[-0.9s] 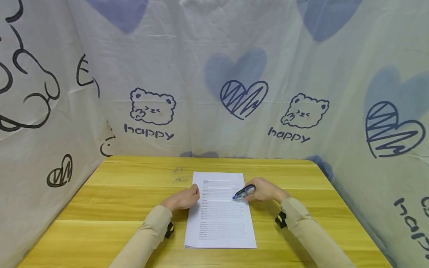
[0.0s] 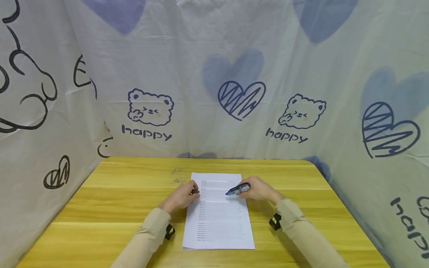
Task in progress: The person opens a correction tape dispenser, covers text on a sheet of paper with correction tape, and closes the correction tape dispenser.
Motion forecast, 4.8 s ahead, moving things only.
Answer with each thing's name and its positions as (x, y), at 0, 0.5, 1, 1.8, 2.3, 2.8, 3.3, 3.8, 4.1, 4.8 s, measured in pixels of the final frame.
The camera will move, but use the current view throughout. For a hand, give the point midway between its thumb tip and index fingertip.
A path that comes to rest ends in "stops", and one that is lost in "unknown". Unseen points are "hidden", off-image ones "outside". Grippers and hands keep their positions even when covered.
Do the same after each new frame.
blue correction tape dispenser: (239, 190) (236, 187) (232, 186) (229, 181) (228, 181) (226, 181) (224, 181) (223, 183) (227, 181) (244, 178)
small dark correction tape cap: (194, 192) (200, 191) (202, 185) (207, 182) (212, 181) (212, 181) (211, 181) (212, 180) (216, 176) (235, 172)
left hand: (198, 189) (204, 191) (206, 184) (211, 181) (214, 180) (215, 181) (213, 179) (212, 179) (210, 178) (206, 178)
right hand: (235, 191) (233, 188) (229, 187) (226, 180) (223, 182) (221, 182) (218, 180) (219, 180) (224, 180) (240, 177)

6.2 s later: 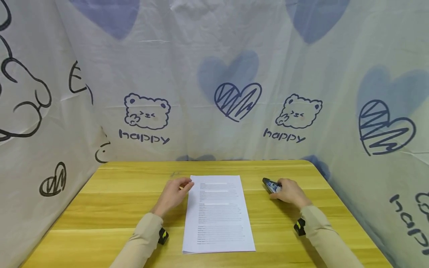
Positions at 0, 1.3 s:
blue correction tape dispenser: (272, 186) (281, 192)
small dark correction tape cap: (265, 181) (275, 187)
right hand: (269, 187) (278, 192)

